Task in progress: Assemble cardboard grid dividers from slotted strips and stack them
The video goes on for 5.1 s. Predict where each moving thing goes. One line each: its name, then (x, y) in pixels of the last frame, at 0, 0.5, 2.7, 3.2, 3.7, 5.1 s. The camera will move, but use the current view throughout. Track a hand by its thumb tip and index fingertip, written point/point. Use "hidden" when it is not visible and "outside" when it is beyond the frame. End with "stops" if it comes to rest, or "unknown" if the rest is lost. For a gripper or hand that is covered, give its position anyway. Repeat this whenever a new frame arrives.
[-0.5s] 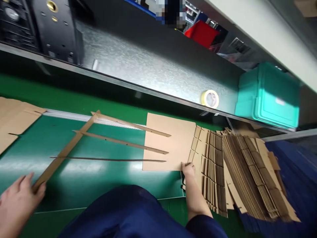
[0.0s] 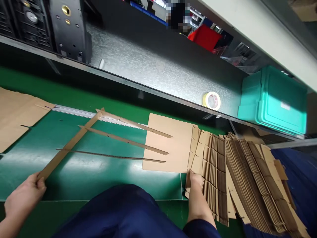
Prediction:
cardboard grid divider: hidden (109, 141) (95, 149) (137, 169) (112, 140) (108, 145)
long slotted cardboard strip: (111, 156) (111, 156) (103, 156) (109, 149) (114, 143) (113, 157)
long slotted cardboard strip: (192, 155) (147, 141) (87, 172) (100, 162) (112, 153) (110, 176)
right hand: (191, 165)/(194, 174) (152, 165)/(157, 152) (142, 165)/(142, 159) (145, 173)/(144, 170) (150, 155)/(148, 157) (155, 141)/(154, 140)

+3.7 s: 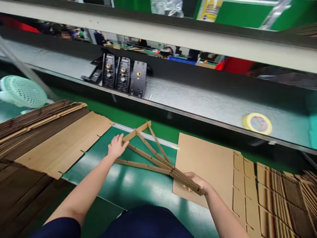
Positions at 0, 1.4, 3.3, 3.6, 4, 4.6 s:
cardboard grid divider: (146, 155) (141, 160) (138, 160) (138, 160) (144, 162) (144, 162)
long slotted cardboard strip: (149, 157) (146, 172) stops
long slotted cardboard strip: (146, 167) (143, 190) (127, 194) (127, 194) (135, 197) (134, 198)
short slotted cardboard strip: hidden hidden (92, 144) (114, 175) (156, 179) (208, 184)
left hand: (127, 145)/(123, 138) (136, 190)/(139, 189) (80, 158)/(76, 150) (103, 174)/(109, 167) (167, 204)/(172, 192) (177, 219)/(188, 219)
right hand: (181, 177)/(179, 179) (184, 163)/(183, 162) (139, 186)/(141, 178) (150, 188)/(155, 176) unknown

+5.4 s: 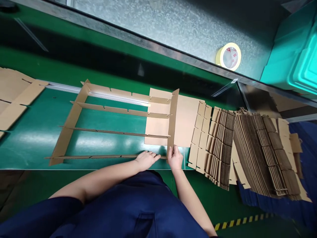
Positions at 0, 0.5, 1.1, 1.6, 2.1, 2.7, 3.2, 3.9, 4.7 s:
long slotted cardboard strip: (106, 157) (108, 158) (110, 159) (124, 153) stops
short slotted cardboard strip: (172, 124) (170, 126) (170, 124) (169, 129) (168, 131) (168, 133) stops
left hand: (152, 159)/(160, 158) (151, 161)/(160, 158) (156, 163)/(160, 159) (161, 138)/(164, 138) (166, 131)/(166, 126) (160, 119)/(163, 119) (162, 118)/(165, 120) (162, 120)/(165, 121) (162, 105)/(166, 105)
right hand: (171, 147)/(170, 150) (170, 148)/(170, 149) (168, 148)/(169, 151) (168, 151)/(168, 153) (169, 144)/(172, 140) (169, 118)/(170, 115) stops

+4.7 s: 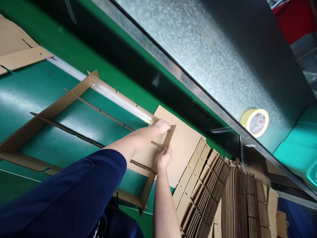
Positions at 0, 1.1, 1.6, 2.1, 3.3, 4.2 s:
cardboard grid divider: (99, 131) (102, 135) (115, 144) (110, 138) (97, 131) (105, 132)
short slotted cardboard strip: (157, 165) (157, 162) (160, 152) (121, 161) stops
short slotted cardboard strip: (21, 59) (21, 59) (21, 59) outside (125, 153) (127, 148)
left hand: (164, 129)/(168, 130) (158, 121)/(165, 113) (49, 122)/(45, 109) outside (69, 164)/(85, 143) (80, 171)/(94, 154)
right hand: (166, 148)/(168, 144) (166, 156)/(174, 150) (151, 167)/(161, 156) unknown

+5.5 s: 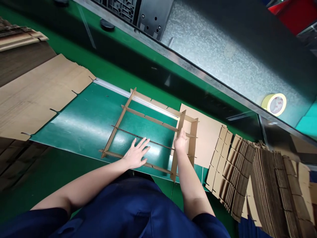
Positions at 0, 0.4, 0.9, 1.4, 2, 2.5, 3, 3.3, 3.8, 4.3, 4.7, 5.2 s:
cardboard grid divider: (151, 134) (151, 134) (151, 134) (138, 140) (138, 140) (138, 140) (138, 140) (138, 140) (146, 134) (149, 132) stops
short slotted cardboard strip: (178, 145) (177, 145) (177, 146) (166, 140) stops
short slotted cardboard strip: hidden hidden hidden hidden (61, 101) (65, 107) (62, 105) (101, 109) (173, 141) (164, 139) (162, 136) (162, 136)
left hand: (148, 159)/(151, 148) (148, 159)/(151, 148) (148, 160)/(151, 148) (80, 117)/(76, 107) (46, 119)/(51, 114) (51, 119)/(49, 115) (63, 121)/(45, 111) (81, 129)/(74, 116) (130, 147)/(134, 134) (131, 150)/(134, 140) stops
right hand: (180, 138)/(182, 128) (177, 135)/(182, 129) (173, 139)/(178, 133) (173, 143)/(181, 135) (156, 142)/(161, 134) (157, 147)/(160, 141) (157, 147)/(159, 141) (150, 145)/(154, 134) (172, 161)/(172, 160) (162, 148)/(163, 155) (160, 146)/(160, 150) (158, 146)/(158, 149)

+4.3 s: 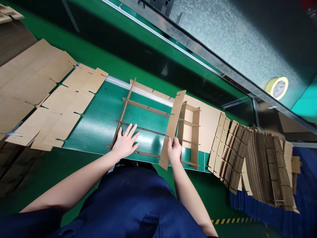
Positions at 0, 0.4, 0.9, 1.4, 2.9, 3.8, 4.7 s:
short slotted cardboard strip: (172, 130) (169, 127) (167, 127) (167, 128) (165, 130) stops
right hand: (171, 139)/(172, 145) (168, 137)/(167, 141) (165, 137)/(165, 139) (165, 137)/(165, 139) (171, 110)/(170, 110) (172, 108)/(172, 108) (171, 107)/(173, 104)

